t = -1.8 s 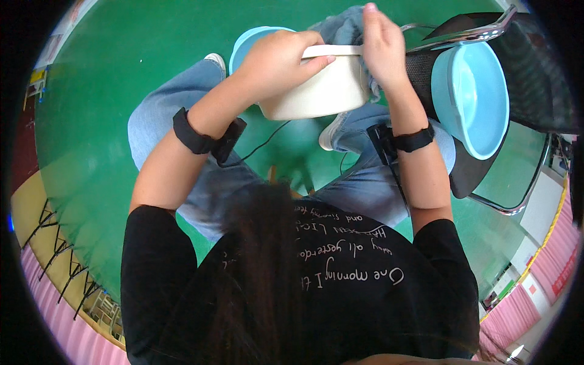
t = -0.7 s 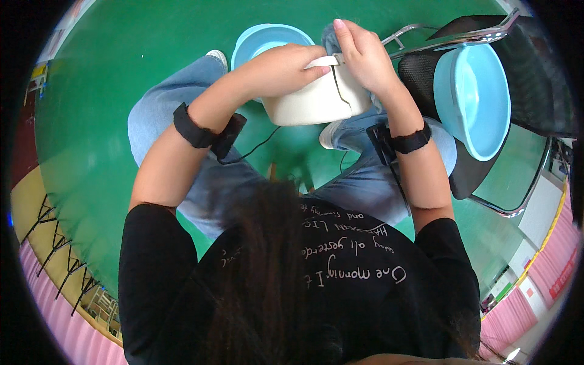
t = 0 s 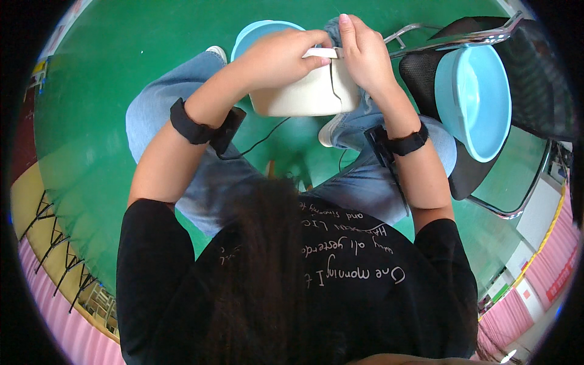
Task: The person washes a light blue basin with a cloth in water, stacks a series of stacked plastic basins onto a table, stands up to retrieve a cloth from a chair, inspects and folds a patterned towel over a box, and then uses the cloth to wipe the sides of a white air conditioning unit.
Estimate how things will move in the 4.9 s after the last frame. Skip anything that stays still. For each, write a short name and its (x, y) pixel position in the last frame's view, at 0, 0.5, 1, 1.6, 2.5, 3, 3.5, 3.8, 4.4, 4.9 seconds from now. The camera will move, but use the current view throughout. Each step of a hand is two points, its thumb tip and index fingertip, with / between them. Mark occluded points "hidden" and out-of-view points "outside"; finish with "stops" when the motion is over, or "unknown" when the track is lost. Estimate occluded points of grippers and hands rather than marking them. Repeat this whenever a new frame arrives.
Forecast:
cracked cream plastic basin: (306, 86) (301, 88) (296, 91) (297, 86) (292, 91) (290, 82) (310, 60) (317, 54) (299, 43) (289, 74)
blue-gray patterned cloth: (336, 33) (332, 37) (337, 53) (350, 73) (337, 56) (347, 70) (394, 49) (419, 49) (411, 54) (402, 62)
left hand: (324, 63)/(324, 51) (325, 63)/(322, 51) (322, 63)/(324, 53) (316, 60)/(319, 49) (329, 70)/(318, 57) (325, 58)/(312, 46) (304, 20)/(289, 17) outside/(269, 5) outside (285, 67)/(276, 56)
right hand: (339, 19)/(339, 33) (332, 25)/(335, 39) (334, 23)/(333, 39) (337, 22)/(334, 35) (329, 29)/(330, 46) (338, 18)/(334, 33) outside/(376, 6) (432, 0)/outside (482, 26)/(464, 13) (469, 11)/(447, 9)

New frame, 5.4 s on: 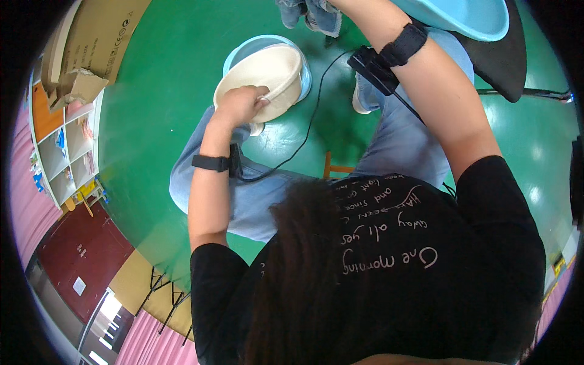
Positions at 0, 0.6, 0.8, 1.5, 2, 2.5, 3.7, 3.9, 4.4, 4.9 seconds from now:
cracked cream plastic basin: (260, 82) (251, 81) (251, 81) (250, 83) (262, 75) (265, 73) (269, 90) stops
light blue plastic basin: (458, 15) (458, 15) (458, 15) (458, 15) (458, 15) (458, 15) (458, 15) (458, 15) outside outside
blue-gray patterned cloth: (310, 16) (309, 20) (305, 22) (299, 18) (294, 15) (289, 19) (315, 21) hidden hidden hidden
left hand: (264, 102)/(265, 95) (236, 119)/(238, 109) (228, 107)/(218, 85) (204, 89)/(199, 70) (223, 78)/(217, 61) (227, 69)/(224, 56) outside outside outside outside

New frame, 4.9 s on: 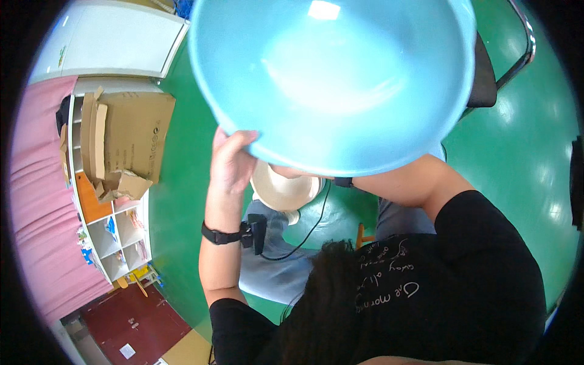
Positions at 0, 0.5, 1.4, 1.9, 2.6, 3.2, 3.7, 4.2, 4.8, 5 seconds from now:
light blue plastic basin: (333, 73) (189, 155) (253, 162) (251, 170) (260, 165) (253, 170) (258, 170) (232, 172) (247, 172) (239, 165)
blue-gray patterned cloth: hidden (281, 165) (268, 146) (274, 135) (262, 163) (290, 157) (303, 175) (263, 172) (271, 149) (257, 175)
left hand: (250, 132)/(245, 103) (202, 189)/(192, 173) (247, 177)/(235, 166) (252, 194)/(242, 176) (258, 189)/(244, 169) (246, 188)/(233, 169) (247, 189)/(233, 170) (236, 185)/(219, 174) (246, 181)/(239, 173) (244, 181)/(237, 175)
right hand: (301, 120)/(301, 113) (274, 163)/(264, 151) (272, 143)/(259, 115) (275, 137)/(253, 112) (280, 162)/(256, 167) (293, 157)/(281, 154) (289, 169)/(284, 168) (270, 163)/(259, 157) (257, 140)/(246, 126) (273, 182)/(254, 175)

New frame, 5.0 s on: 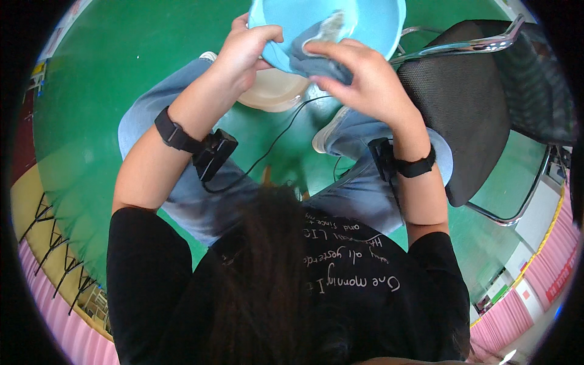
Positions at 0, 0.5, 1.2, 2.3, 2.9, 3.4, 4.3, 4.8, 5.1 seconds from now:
light blue plastic basin: (327, 23) (320, 18) (324, 17) (290, 92) (287, 80) (305, 55) (300, 92) (301, 79) (301, 72)
blue-gray patterned cloth: (319, 50) (335, 51) (333, 45) (333, 74) (352, 68) (416, 57) (340, 74) (365, 66) (380, 63)
left hand: (283, 34)/(267, 20) (275, 25)/(271, 20) (274, 21)/(277, 15) (301, 55)/(296, 51) (300, 25)/(275, 40) outside/(219, 15) (315, 42)/(303, 49) (302, 28)/(295, 35) (276, 18)/(273, 23)
right hand: (323, 75)/(317, 45) (310, 72)/(308, 52) (293, 79)/(303, 48) (301, 62)/(323, 57) (332, 41)/(340, 46) (436, 25)/(399, 15) (322, 39)/(333, 48) (358, 24)/(357, 44) (380, 21)/(365, 38)

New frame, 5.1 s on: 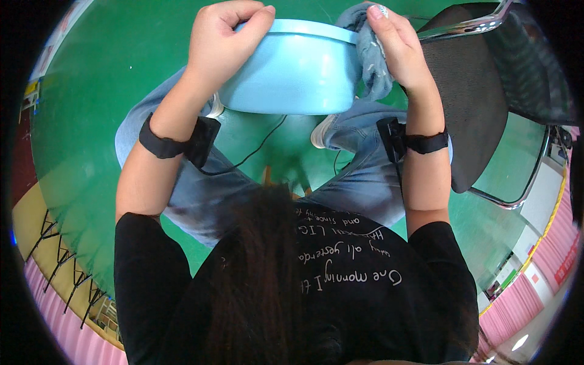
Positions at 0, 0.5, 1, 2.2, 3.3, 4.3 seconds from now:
light blue plastic basin: (292, 68) (303, 51) (297, 47) (298, 59) (286, 73) (299, 61)
blue-gray patterned cloth: (370, 53) (414, 47) (419, 44) (389, 54) (348, 60) (397, 64)
left hand: (262, 17)/(260, 22) (168, 2)/outside outside (221, 1)/(233, 4) (278, 16)/(288, 27) (207, 6)/(229, 10)
right hand: (366, 11)/(352, 29) (427, 1)/(395, 0) outside (395, 1)/(382, 22) (340, 8)/(349, 32) outside/(373, 4)

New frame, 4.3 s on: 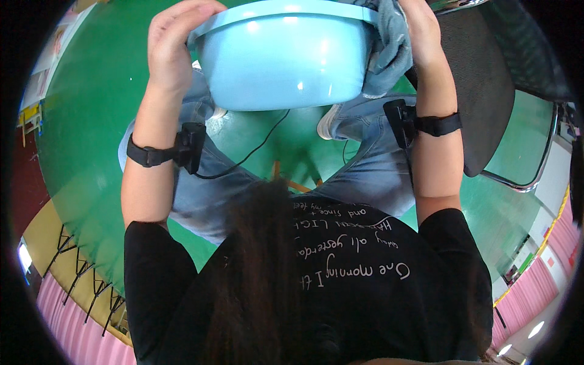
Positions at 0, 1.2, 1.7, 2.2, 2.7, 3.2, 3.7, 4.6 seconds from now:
light blue plastic basin: (287, 57) (288, 42) (285, 46) (280, 55) (280, 68) (261, 79) (241, 62) (270, 62)
blue-gray patterned cloth: (389, 47) (379, 17) (348, 22) (336, 6) (332, 16) (295, 22) (262, 34) (299, 30)
left hand: (187, 16)/(211, 16) (227, 4)/(237, 9) (257, 20)/(261, 27) (259, 27)/(265, 28) (267, 35)/(274, 37) (253, 28)/(263, 27) (206, 10)/(225, 6) (245, 13)/(265, 12)
right hand: outside outside (340, 1)/outside (312, 20)/(322, 10) (294, 44)/(305, 26) (274, 80)/(269, 58) (272, 101)/(250, 80) (260, 91)/(272, 28)

